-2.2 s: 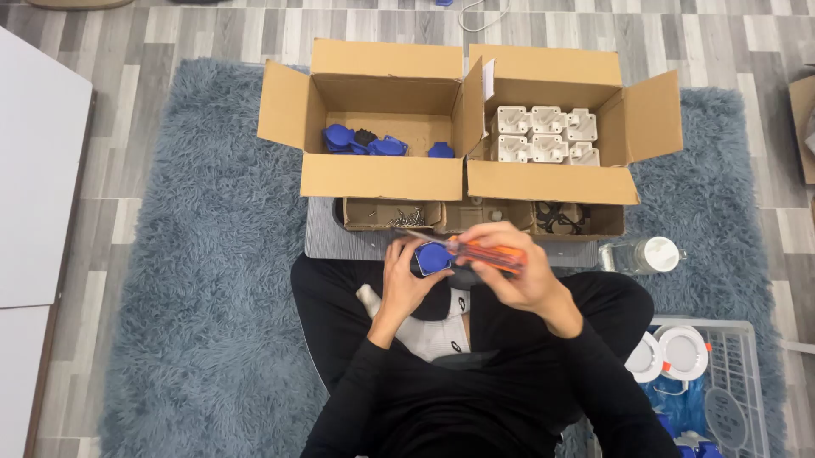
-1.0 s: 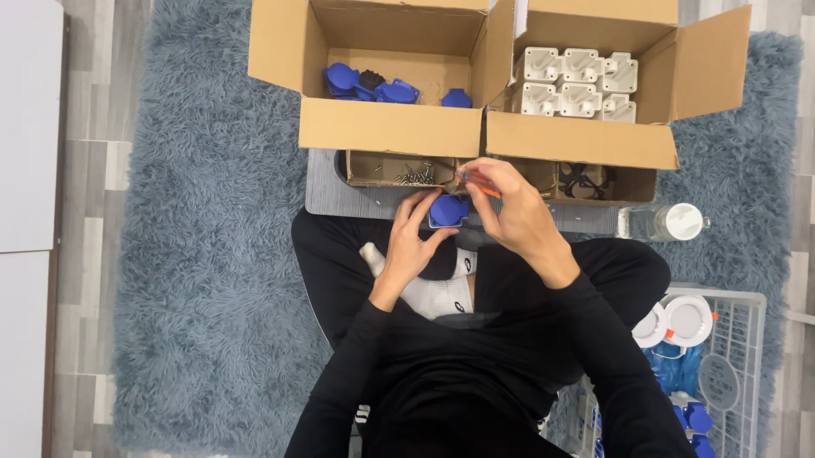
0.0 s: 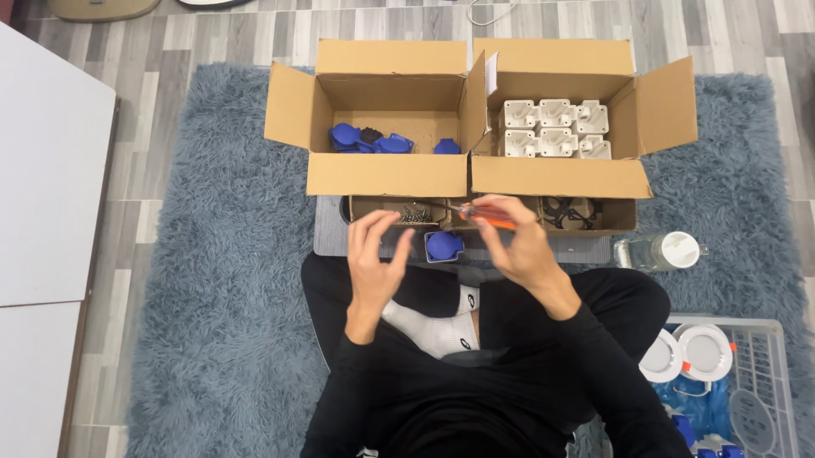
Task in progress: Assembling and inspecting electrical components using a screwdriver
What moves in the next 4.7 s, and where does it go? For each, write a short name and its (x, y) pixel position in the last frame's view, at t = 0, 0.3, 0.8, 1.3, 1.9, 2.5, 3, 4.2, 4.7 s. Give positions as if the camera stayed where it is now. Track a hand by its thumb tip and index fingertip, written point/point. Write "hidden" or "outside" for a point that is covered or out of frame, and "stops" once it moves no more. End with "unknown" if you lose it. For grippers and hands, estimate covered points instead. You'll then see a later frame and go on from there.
orange-handled screwdriver: (471, 211) (497, 210) (510, 211) (519, 208) (521, 206) (521, 208) (526, 208) (523, 199) (509, 203)
small metal screw: hidden (403, 201) (406, 205) (400, 208) (402, 210) (401, 212) (409, 223) (458, 237) (462, 236)
left hand: (412, 231)/(400, 213) (405, 213)/(397, 194) (403, 207)/(407, 197) (396, 209)/(393, 202) (396, 215)/(395, 207) (394, 213)/(394, 207) (403, 226)/(401, 221) (456, 265)/(450, 239) (454, 267)/(447, 243)
right hand: (471, 218)/(483, 198) (525, 215)/(551, 195) (549, 212)/(579, 191) (572, 205)/(600, 186) (577, 205)/(604, 184) (574, 209)/(601, 186) (562, 206)/(610, 164) (537, 194)/(582, 147) (519, 200)/(552, 156)

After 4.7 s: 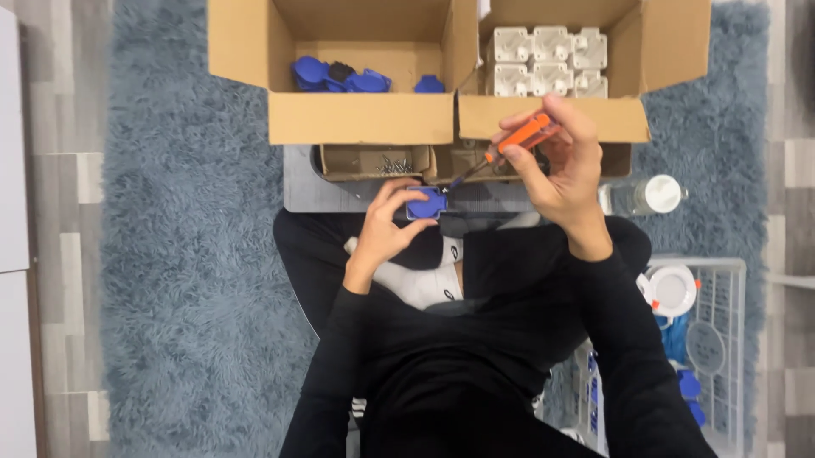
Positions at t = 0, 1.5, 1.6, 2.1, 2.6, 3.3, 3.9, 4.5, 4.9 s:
orange-handled screwdriver: (499, 151) (470, 159) (467, 164) stops
right hand: (509, 147)/(551, 94) (469, 168)/(453, 107) (480, 172)/(452, 113) (443, 162)/(449, 120) (459, 173)/(441, 124) (481, 179)/(439, 124) (453, 173)/(435, 121) (447, 165)/(445, 120) (461, 176)/(437, 127)

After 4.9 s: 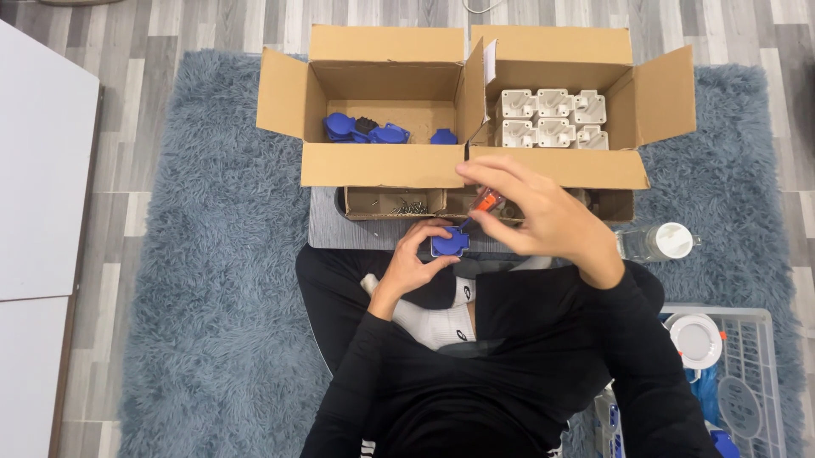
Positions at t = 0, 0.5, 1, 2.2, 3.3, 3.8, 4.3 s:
right hand: (479, 214)/(459, 171) (470, 207)/(465, 168) (497, 219)/(462, 172) (476, 215)/(465, 184) (462, 207)/(466, 165) (476, 216)/(464, 176) (497, 203)/(527, 158)

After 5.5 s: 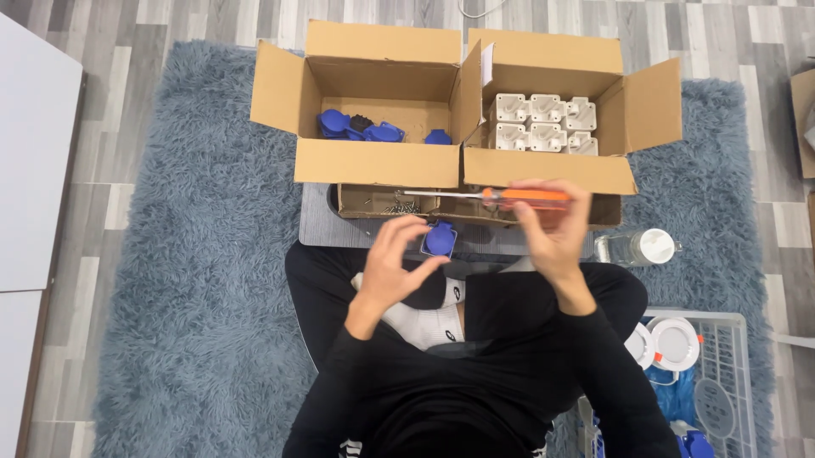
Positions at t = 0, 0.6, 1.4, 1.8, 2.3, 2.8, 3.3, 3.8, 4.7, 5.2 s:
orange-handled screwdriver: (492, 196) (512, 210) (515, 213) (517, 210) (540, 199) (509, 191) (493, 200) (484, 203) stops
small metal screw: (399, 192) (399, 216) (398, 222) (405, 227) (450, 230) (457, 223) (455, 230) (454, 229) hidden hidden
left hand: (447, 258)/(430, 229) (403, 226)/(402, 202) (395, 225)/(400, 218) (400, 229)/(404, 224) (440, 251)/(430, 225) (456, 261)/(441, 228) stops
right hand: (515, 203)/(542, 182) (551, 210)/(585, 191) (554, 212)/(587, 194) (556, 207)/(588, 178) (559, 194)/(621, 146) (516, 190)/(547, 144) (497, 201)/(513, 158) (480, 208)/(484, 168) (473, 211)/(473, 169) (483, 215)/(466, 166)

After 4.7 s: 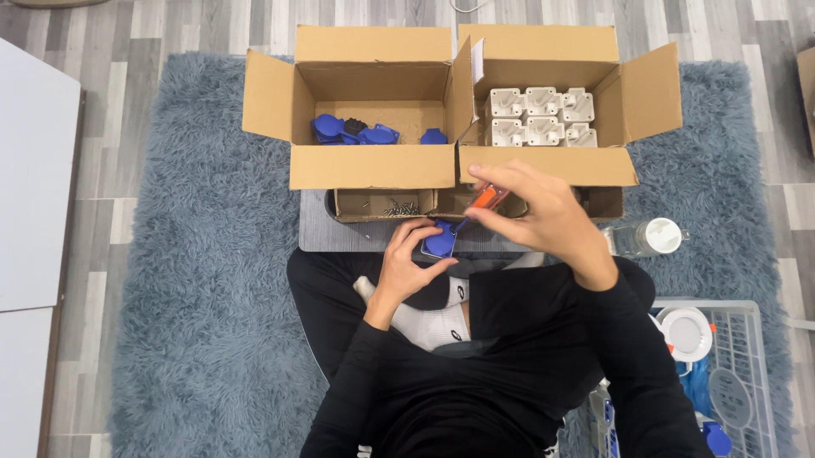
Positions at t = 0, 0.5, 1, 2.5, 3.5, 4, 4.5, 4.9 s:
right hand: (473, 211)/(470, 169) (482, 215)/(462, 167) (464, 210)/(466, 167) (480, 218)/(463, 178) (465, 213)/(461, 177) (480, 218)/(456, 178) (462, 212)/(457, 177) (482, 225)/(451, 188)

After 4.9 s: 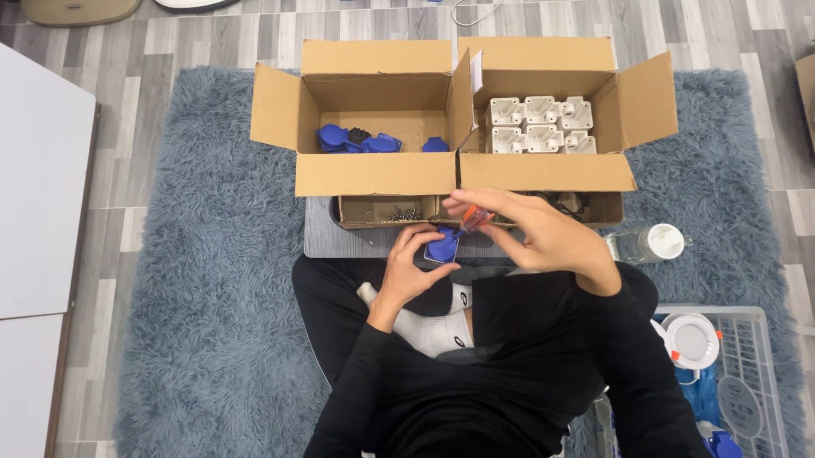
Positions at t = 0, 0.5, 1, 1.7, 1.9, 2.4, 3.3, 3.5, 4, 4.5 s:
orange-handled screwdriver: (471, 218) (469, 211) (472, 212) (483, 216) (495, 212) (453, 215) (488, 213) (492, 214) (494, 213) (505, 204)
left hand: (459, 267)/(443, 237) (458, 267)/(444, 237) (458, 267)/(443, 237) (459, 267)/(442, 240) (458, 267)/(442, 239) (447, 268)/(444, 239) (396, 221)/(381, 201) (399, 222)/(391, 203) (394, 220)/(394, 211) (381, 206)/(388, 196)
right hand: (483, 230)/(452, 194) (466, 225)/(455, 190) (459, 226)/(462, 180) (461, 213)/(486, 178) (472, 218)/(504, 182) (455, 219)/(478, 202) (516, 213)/(546, 201) (521, 213)/(550, 199) (524, 210)/(554, 197) (533, 205)/(566, 193)

